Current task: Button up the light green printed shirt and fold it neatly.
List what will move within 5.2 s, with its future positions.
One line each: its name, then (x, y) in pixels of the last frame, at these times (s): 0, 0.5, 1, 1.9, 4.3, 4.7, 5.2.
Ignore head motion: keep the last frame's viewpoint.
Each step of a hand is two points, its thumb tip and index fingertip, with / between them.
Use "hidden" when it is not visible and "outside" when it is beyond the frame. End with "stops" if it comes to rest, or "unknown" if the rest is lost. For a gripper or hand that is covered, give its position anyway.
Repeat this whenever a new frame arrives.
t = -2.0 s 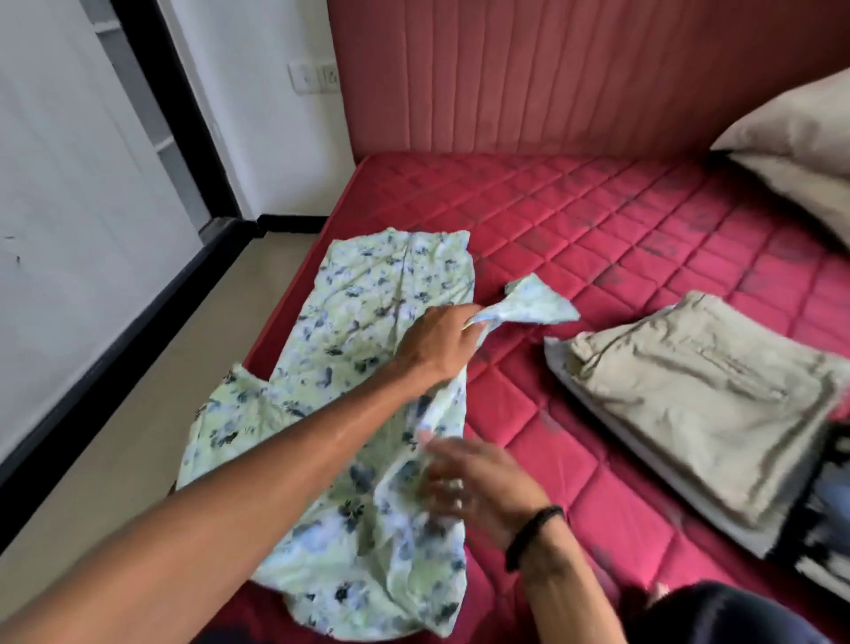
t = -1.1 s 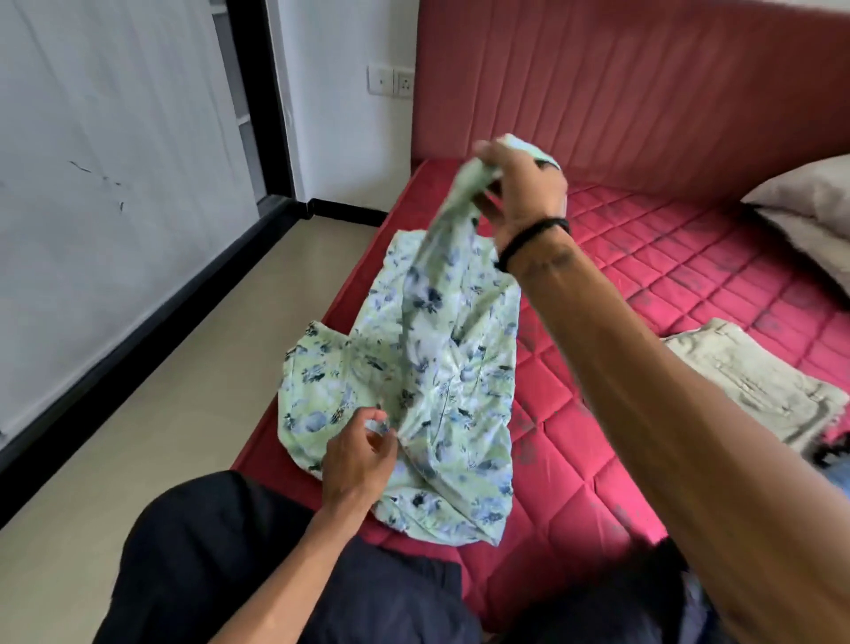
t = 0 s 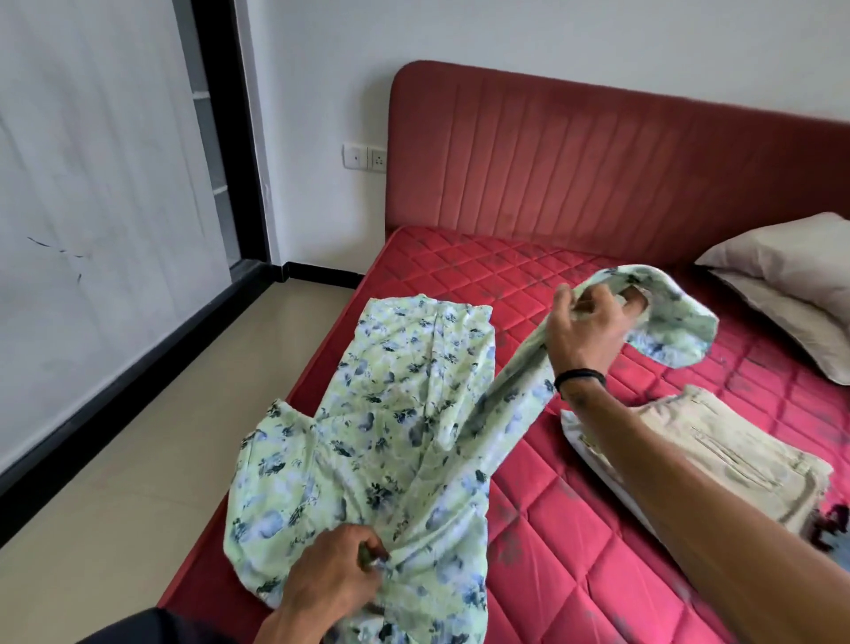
light green floral shirt: (398, 451) hidden hidden (386, 518) hidden (451, 516) (498, 559)

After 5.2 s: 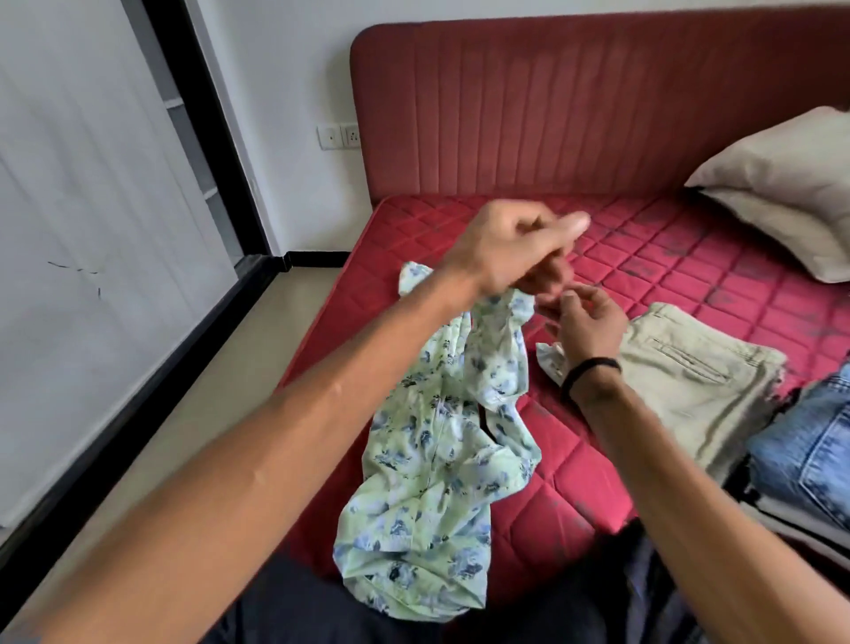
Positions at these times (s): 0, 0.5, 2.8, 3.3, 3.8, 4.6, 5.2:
light green floral shirt: (438, 445) (432, 416) (403, 437) (416, 421) (425, 411) (420, 487) (421, 486)
left hand: (581, 219)/(560, 257) (501, 444)/(477, 424) (197, 297)/(221, 312) unknown
right hand: (564, 301)/(559, 292) (447, 378)/(474, 353) (376, 471)/(381, 485) unknown

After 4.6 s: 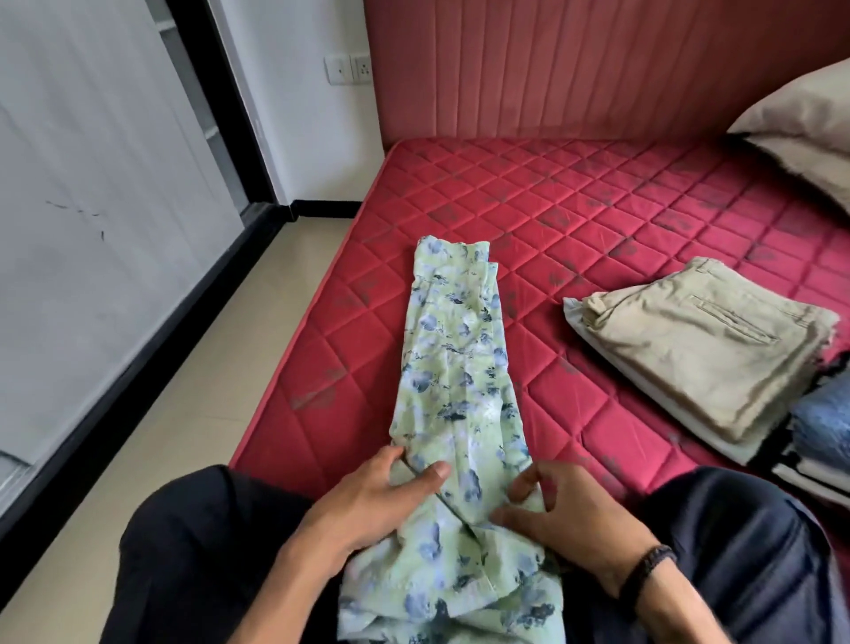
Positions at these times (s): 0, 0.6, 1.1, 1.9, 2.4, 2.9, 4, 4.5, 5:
light green floral shirt: (456, 438) (457, 438) (464, 423) (467, 413) (465, 451) (460, 463) (469, 358) (448, 377) (440, 384)
left hand: (446, 456)/(413, 447) (414, 421)/(396, 424) (422, 439)/(419, 444) (453, 263)/(429, 269) (415, 370)/(434, 352) (414, 502)/(454, 415) (441, 326)/(433, 340) (429, 374)/(415, 411) (424, 336)/(390, 358)
right hand: (488, 525)/(516, 506) (459, 408)/(477, 397) (467, 373)/(487, 365) (467, 283)/(472, 279) (501, 341)/(476, 307) (528, 512)/(474, 428) (495, 327)/(486, 334) (490, 337)/(486, 347) (462, 335)/(490, 356)

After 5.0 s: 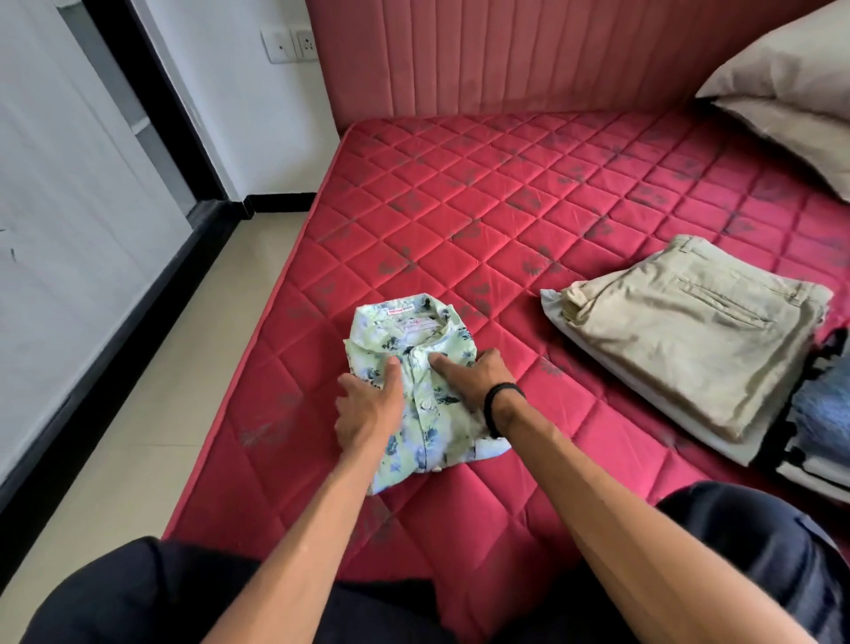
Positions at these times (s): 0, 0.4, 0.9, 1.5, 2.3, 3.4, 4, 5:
light green floral shirt: (418, 392) (378, 359) (348, 325) (343, 322) (332, 381) stops
folded light blue and plaid shirts: hidden hidden hidden hidden outside (835, 471) (353, 301) (343, 294)
folded khaki and grey trousers: (697, 332) (697, 332) (697, 332) (697, 332) (697, 332) (697, 332) (697, 332) (715, 332)
left hand: (387, 357)/(352, 383) (316, 332)/(314, 362) (305, 311)/(289, 292) (386, 323)/(378, 304) outside outside/(760, 435) (321, 266)/(295, 285) (526, 294)/(515, 268)
right hand: (430, 352)/(464, 371) (396, 335)/(411, 339) (393, 320)/(399, 271) (395, 348)/(394, 332) outside outside/(816, 395) (351, 263)/(368, 288) (602, 272)/(630, 275)

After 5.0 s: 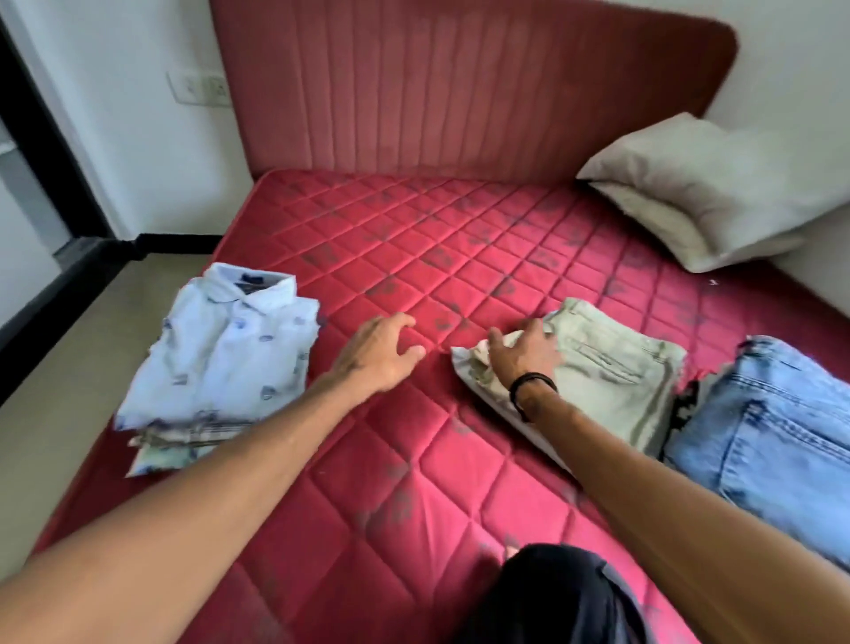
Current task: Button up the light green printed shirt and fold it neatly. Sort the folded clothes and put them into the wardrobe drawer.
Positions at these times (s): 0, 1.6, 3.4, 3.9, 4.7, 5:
folded khaki and grey trousers: (591, 378) (381, 363) (381, 363) (381, 363) hidden hidden
left hand: (421, 353)/(411, 325) (602, 377)/(539, 358) (164, 505)/(163, 508) outside unknown
right hand: (491, 329)/(516, 331) (639, 346)/(674, 331) (484, 620)/(525, 512) outside unknown

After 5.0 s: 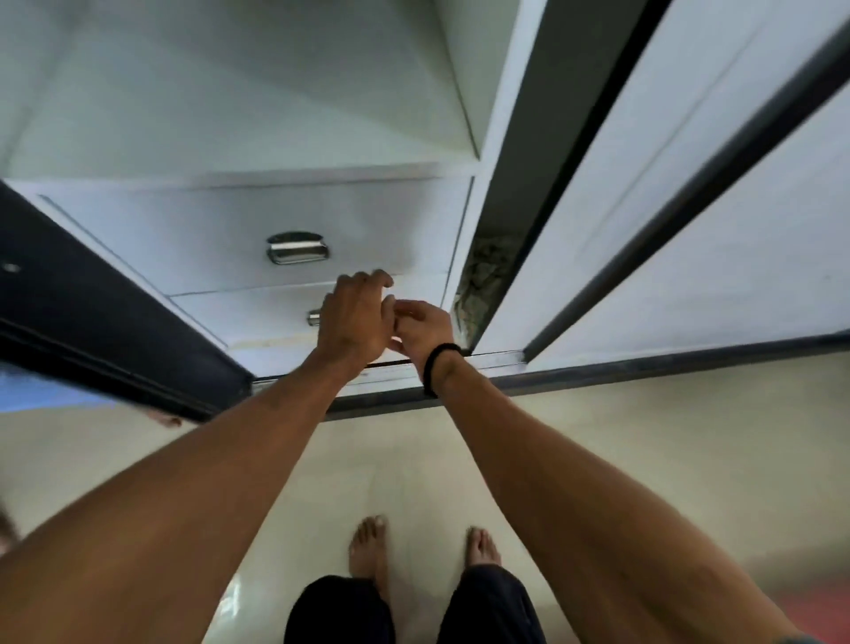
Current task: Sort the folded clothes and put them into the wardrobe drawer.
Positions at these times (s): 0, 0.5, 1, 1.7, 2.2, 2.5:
white wardrobe drawer with metal handle: (286, 239) (317, 235) (297, 229) (276, 250) (281, 314) (281, 345)
left hand: (390, 295)/(388, 281) (265, 230)/(271, 180) (256, 249)/(259, 172) (263, 313)/(269, 261) (281, 411)/(284, 388) (304, 484)/(280, 474)
right hand: (388, 328)/(386, 315) (306, 256)/(306, 249) (293, 248)/(294, 245) (309, 254)/(292, 308) (326, 400)/(298, 439) (311, 459)/(288, 500)

